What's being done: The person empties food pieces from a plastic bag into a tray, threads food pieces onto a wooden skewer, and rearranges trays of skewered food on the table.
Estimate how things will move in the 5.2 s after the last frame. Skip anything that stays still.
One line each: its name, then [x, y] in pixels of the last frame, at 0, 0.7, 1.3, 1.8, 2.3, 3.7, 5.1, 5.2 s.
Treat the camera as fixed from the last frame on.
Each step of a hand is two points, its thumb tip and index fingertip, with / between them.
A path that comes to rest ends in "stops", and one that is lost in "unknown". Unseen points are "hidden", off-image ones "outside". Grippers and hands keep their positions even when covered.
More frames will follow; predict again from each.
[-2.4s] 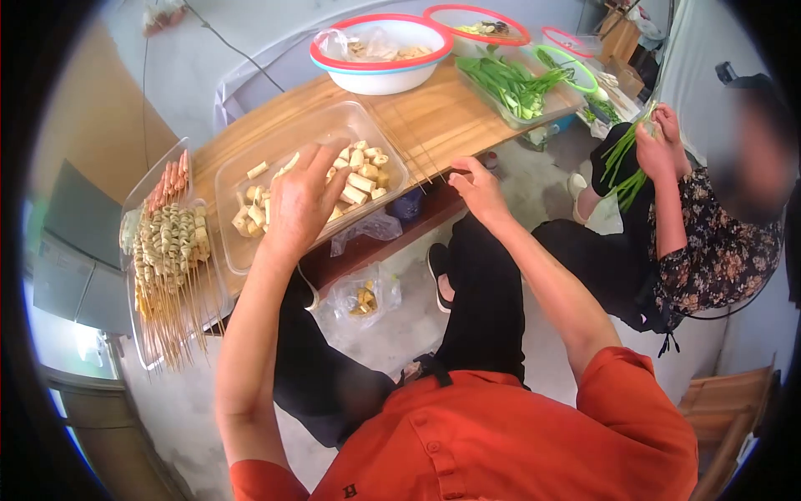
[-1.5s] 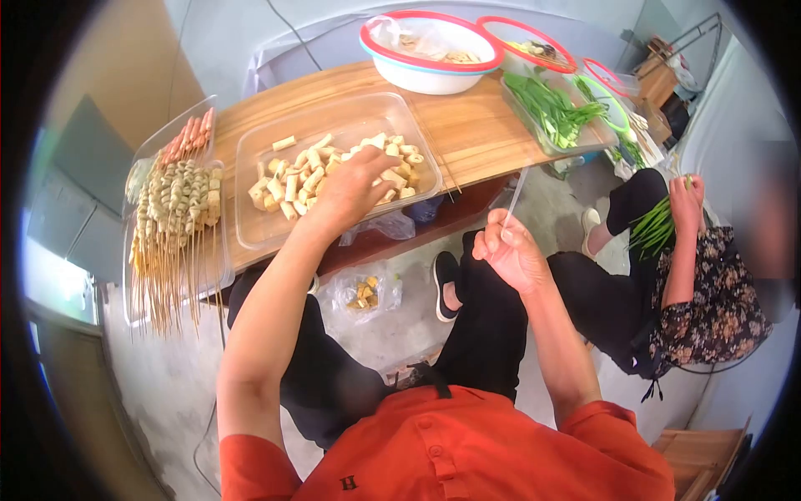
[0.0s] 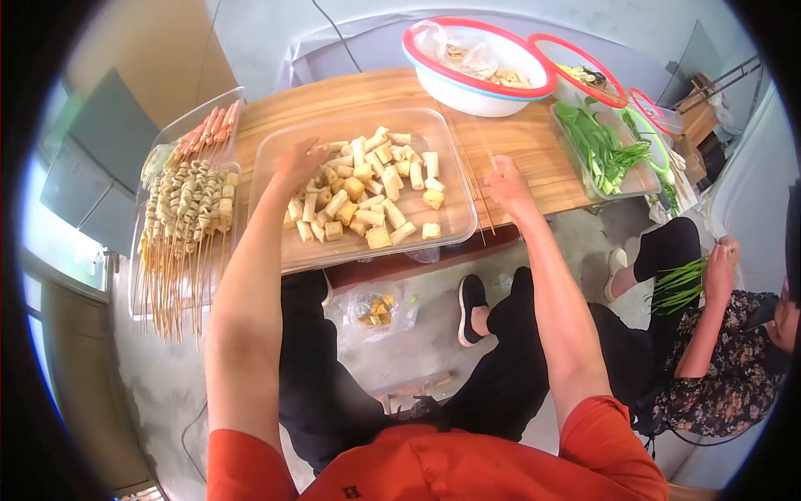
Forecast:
wooden skewer: [488, 150] [473, 173] [470, 171] [471, 167] [476, 165] [438, 168] [488, 163] [488, 164]
left hand: [324, 147]/[316, 140] [352, 158]/[353, 145] [416, 217]/[430, 200] [403, 192]/[419, 180] [405, 220]/[415, 211] [361, 181]/[361, 147] [366, 164]/[368, 144] [343, 167]/[345, 141]
right hand: [492, 175]/[494, 161] [485, 188]/[486, 188] [491, 190]/[495, 189] [487, 191]/[495, 190] [492, 192]/[498, 193] [450, 212]/[438, 220] [497, 193]/[483, 198] [496, 194]/[482, 199]

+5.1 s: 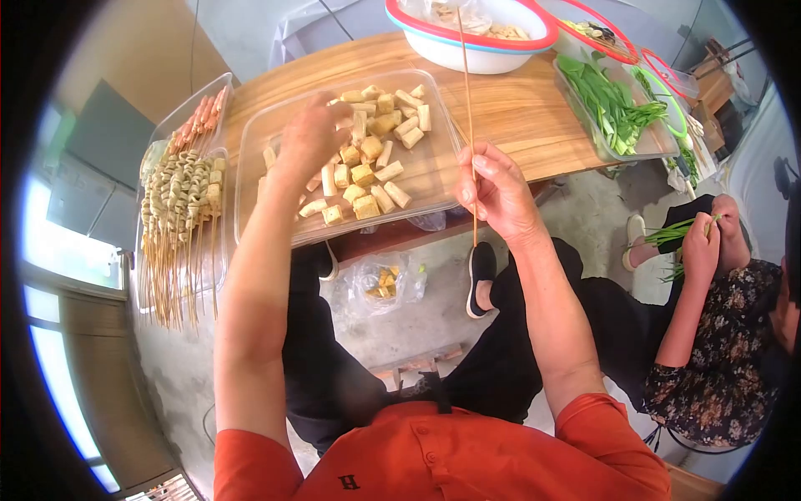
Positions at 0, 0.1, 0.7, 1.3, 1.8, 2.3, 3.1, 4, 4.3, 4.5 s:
wooden skewer: [469, 123] [469, 124] [459, 125] [456, 129] [464, 122] [473, 120] [454, 126] [438, 115] [444, 124] [448, 121]
left hand: [345, 133]/[346, 112] [323, 139]/[324, 112] [280, 224]/[287, 178] [332, 156]/[330, 116] [352, 136]/[358, 119] [422, 143]/[432, 122] [379, 198]/[394, 182] [373, 146]/[382, 122] [336, 117]/[326, 92] [377, 117]/[364, 98]
right hand: [480, 156]/[464, 163] [480, 157]/[464, 164] [471, 155]/[453, 160] [467, 162]/[451, 167] [475, 158]/[459, 164] [482, 157]/[468, 163] [466, 158]/[448, 152] [454, 155]/[435, 152] [463, 160]/[442, 155] [463, 159]/[443, 155]

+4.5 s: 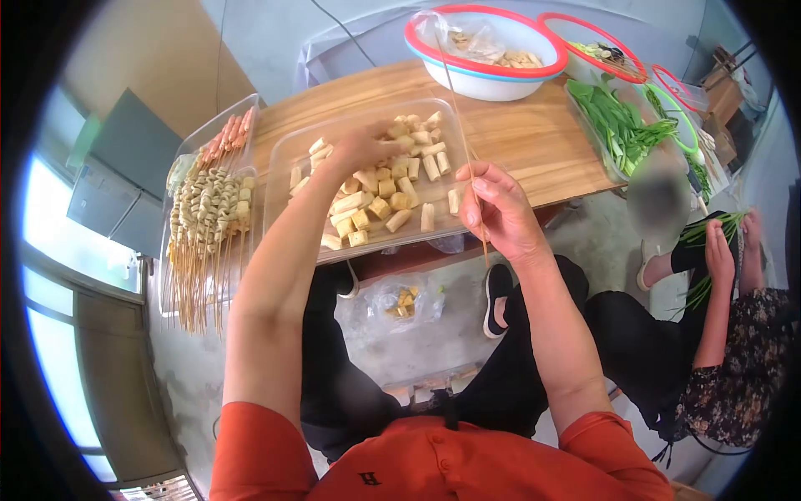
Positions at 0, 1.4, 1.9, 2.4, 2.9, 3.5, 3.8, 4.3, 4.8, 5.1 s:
wooden skewer: [466, 148] [466, 157] [539, 194] [535, 206] [525, 198] [513, 196] [500, 190] [501, 182] [514, 194] [421, 257]
pale tofu roll piece: hidden hidden hidden hidden hidden hidden hidden hidden [337, 162] [318, 133]
left hand: [401, 144]/[388, 126] [329, 192]/[327, 194] [383, 202]/[390, 180] [423, 212]/[429, 189] [407, 217]/[414, 194] [395, 217]/[403, 193] [342, 160]/[345, 145] [339, 171]/[342, 159] [349, 172]/[344, 173] [315, 144]/[324, 138]
right hand: [480, 182]/[461, 178] [468, 190]/[451, 186] [541, 222]/[528, 216] [541, 214]/[530, 209] [532, 213]/[521, 209] [518, 212]/[507, 206] [515, 214]/[504, 210] [513, 216]/[501, 209] [524, 229]/[510, 223] [460, 329]/[443, 327]

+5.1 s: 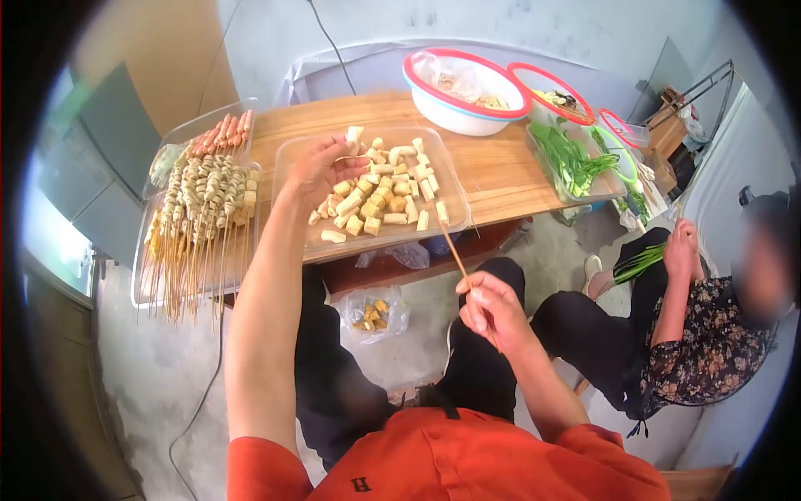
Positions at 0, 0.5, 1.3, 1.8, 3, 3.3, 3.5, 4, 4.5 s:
wooden skewer: [446, 235] [414, 234] [395, 219] [388, 206] [393, 207] [393, 208] [387, 196] [415, 187] [415, 223]
pale tofu roll piece: [354, 135] [360, 129] [349, 132] [351, 134] [356, 139] [358, 141] [365, 144] [407, 169] [405, 200]
left hand: [352, 143]/[356, 141] [351, 135]/[357, 131] [335, 130]/[342, 134] [336, 131]/[343, 135] [341, 138]/[345, 139] [345, 139]/[350, 141] [353, 143]/[355, 144] [345, 179]/[341, 179] [343, 195]/[341, 191]
right hand: [477, 290]/[462, 290] [442, 278]/[429, 275] [424, 268]/[411, 266] [424, 265]/[412, 265] [426, 265]/[415, 263] [423, 261]/[413, 259] [417, 253]/[407, 252] [437, 243]/[426, 242] [439, 270]/[430, 268]

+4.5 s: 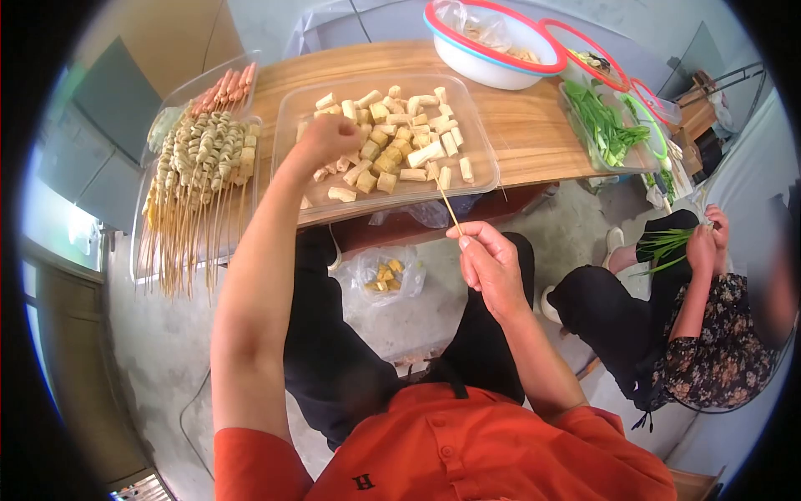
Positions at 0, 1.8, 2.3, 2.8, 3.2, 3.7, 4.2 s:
wooden skewer: [437, 182] hidden [422, 181] [419, 179] [416, 177] [417, 173] [422, 154]
pale tofu roll piece: [425, 154] hidden [408, 156] [406, 150] [403, 147] [405, 145] [411, 125]
pale tofu roll piece: hidden [373, 90] [384, 93] [381, 92] [375, 86] [385, 93] [409, 105]
left hand: [354, 147]/[352, 144] [357, 91]/[367, 91] [364, 97]/[370, 97] [365, 93]/[366, 95] [360, 89]/[361, 91] [371, 94]/[369, 95] [396, 107]/[392, 104]

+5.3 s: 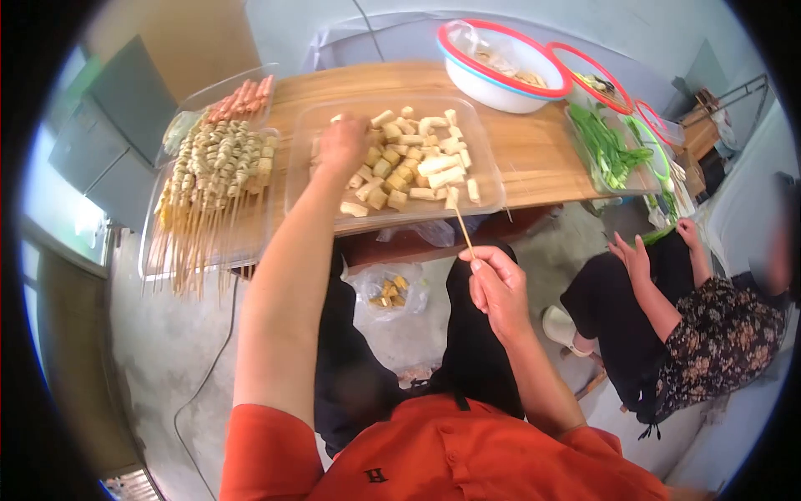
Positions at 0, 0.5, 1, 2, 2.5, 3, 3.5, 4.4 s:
wooden skewer: [454, 204] [435, 194] [420, 196] [417, 191] [416, 188] [415, 184] [425, 178] [440, 208]
pale tofu roll piece: [447, 177] [423, 164] [408, 169] [406, 165] [405, 162] [405, 157] [417, 152] [431, 183]
pale tofu roll piece: [439, 164] [414, 150] [397, 154] [397, 151] [397, 149] [396, 143] [408, 139] [423, 170]
pale tofu roll piece: hidden [378, 106] [370, 107] [377, 105] [385, 106] [388, 107] [401, 125] [418, 155]
left hand: [367, 133]/[366, 126] [373, 101]/[379, 102] [359, 98]/[366, 103] [360, 99]/[364, 104] [369, 107]/[372, 107] [374, 109]/[372, 110] [370, 107]/[369, 110] [342, 153]/[337, 149]
right hand: [477, 261]/[464, 259] [459, 253]/[447, 249] [451, 263]/[440, 256] unknown

